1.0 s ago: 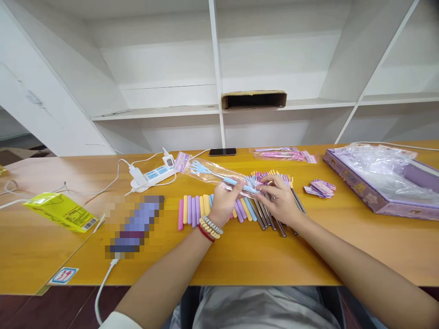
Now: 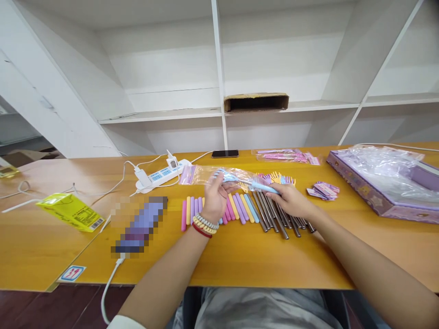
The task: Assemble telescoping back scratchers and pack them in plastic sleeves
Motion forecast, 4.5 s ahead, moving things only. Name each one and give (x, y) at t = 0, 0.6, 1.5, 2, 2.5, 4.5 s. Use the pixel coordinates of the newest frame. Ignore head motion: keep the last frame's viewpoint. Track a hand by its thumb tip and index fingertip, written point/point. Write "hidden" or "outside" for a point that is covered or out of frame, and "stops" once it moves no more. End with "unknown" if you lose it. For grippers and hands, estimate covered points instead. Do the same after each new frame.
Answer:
blue telescoping back scratcher: (246, 182) (308, 151) (266, 176) (264, 174) (273, 172) (325, 162)
clear plastic sleeve: (223, 176) (224, 174) (240, 250) (233, 255) (233, 253) (229, 244)
small pink and purple label card: (187, 175) (182, 169) (257, 191) (259, 199) (262, 201) (319, 182)
left hand: (222, 173)/(226, 173) (202, 167)/(204, 169) (262, 210)/(262, 211) (261, 204)/(262, 207) (260, 204)/(256, 200) (254, 196)/(247, 179)
right hand: (268, 194)/(268, 196) (300, 167)/(305, 179) (265, 200)/(263, 190) (266, 190)/(266, 187) (267, 184)/(270, 185) (323, 178)/(328, 181)

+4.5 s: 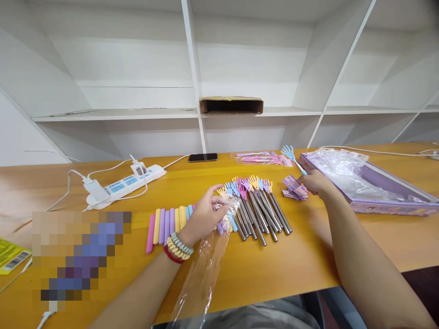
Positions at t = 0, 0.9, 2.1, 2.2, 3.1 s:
blue telescoping back scratcher: (298, 164) (246, 189) (245, 188) (244, 189) (261, 175)
clear plastic sleeve: (204, 263) (207, 267) (219, 261) (218, 265) (223, 220)
left hand: (231, 205)/(224, 186) (235, 210)/(230, 191) (235, 203)/(234, 211) (235, 204)/(233, 212) (217, 190)/(214, 193)
right hand: (297, 180)/(301, 183) (240, 205)/(243, 211) (238, 210)/(246, 216) (238, 212)/(247, 216) (251, 187)/(256, 196)

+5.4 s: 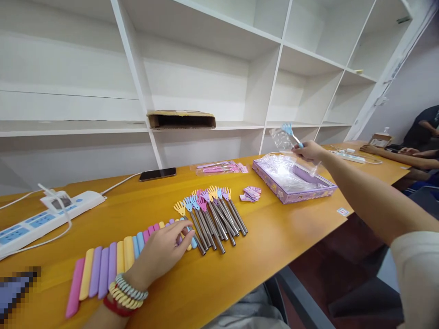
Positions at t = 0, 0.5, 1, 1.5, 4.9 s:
blue telescoping back scratcher: (295, 138) (288, 165) (236, 148) (201, 205) (167, 198)
clear plastic sleeve: (294, 151) (284, 168) hidden hidden hidden
left hand: (192, 234)/(193, 230) (190, 232)/(191, 230) (183, 227)/(187, 221) (183, 224)/(186, 220) outside
right hand: (293, 151)/(296, 153) (290, 168)/(297, 169) (228, 165)/(231, 169) (201, 205)/(199, 207) (259, 165)/(250, 170)

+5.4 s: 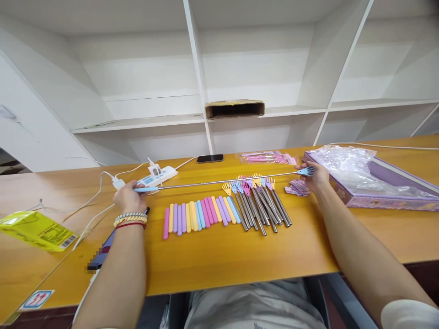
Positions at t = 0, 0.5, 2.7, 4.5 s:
blue telescoping back scratcher: (223, 181) (229, 177) (231, 178) (237, 174)
right hand: (308, 162)/(306, 164) (274, 165)/(273, 167) unknown

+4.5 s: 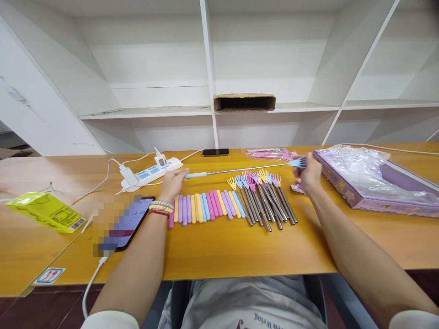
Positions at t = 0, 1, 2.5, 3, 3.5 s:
blue telescoping back scratcher: (244, 169) (238, 164) (237, 169) (230, 170) (238, 173)
left hand: (189, 172)/(186, 179) (160, 165)/(155, 168) unknown
right hand: (309, 154)/(297, 159) (320, 152)/(312, 156) (349, 152)/(328, 155) (328, 162)/(321, 161) (334, 160)/(320, 160)

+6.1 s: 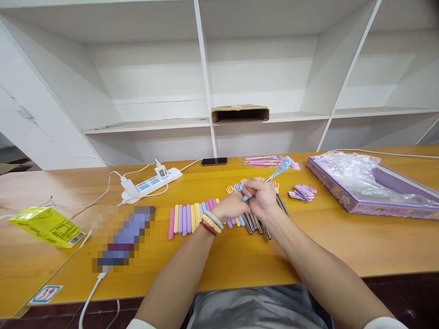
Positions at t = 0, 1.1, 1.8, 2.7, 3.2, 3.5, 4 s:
blue telescoping back scratcher: (266, 181) (266, 187) (267, 183) (267, 183) (273, 183) stops
left hand: (251, 211)/(247, 210) (256, 224)/(248, 217) (253, 205)/(252, 208) (253, 210)/(252, 209) (255, 207)/(253, 203) (252, 209)/(253, 206) (259, 214)/(246, 215)
right hand: (244, 183)/(260, 192) (248, 192)/(264, 201) (246, 182)/(263, 194) (247, 184)/(264, 193) (256, 180)/(270, 191) (253, 182)/(267, 191) (269, 180)/(276, 189)

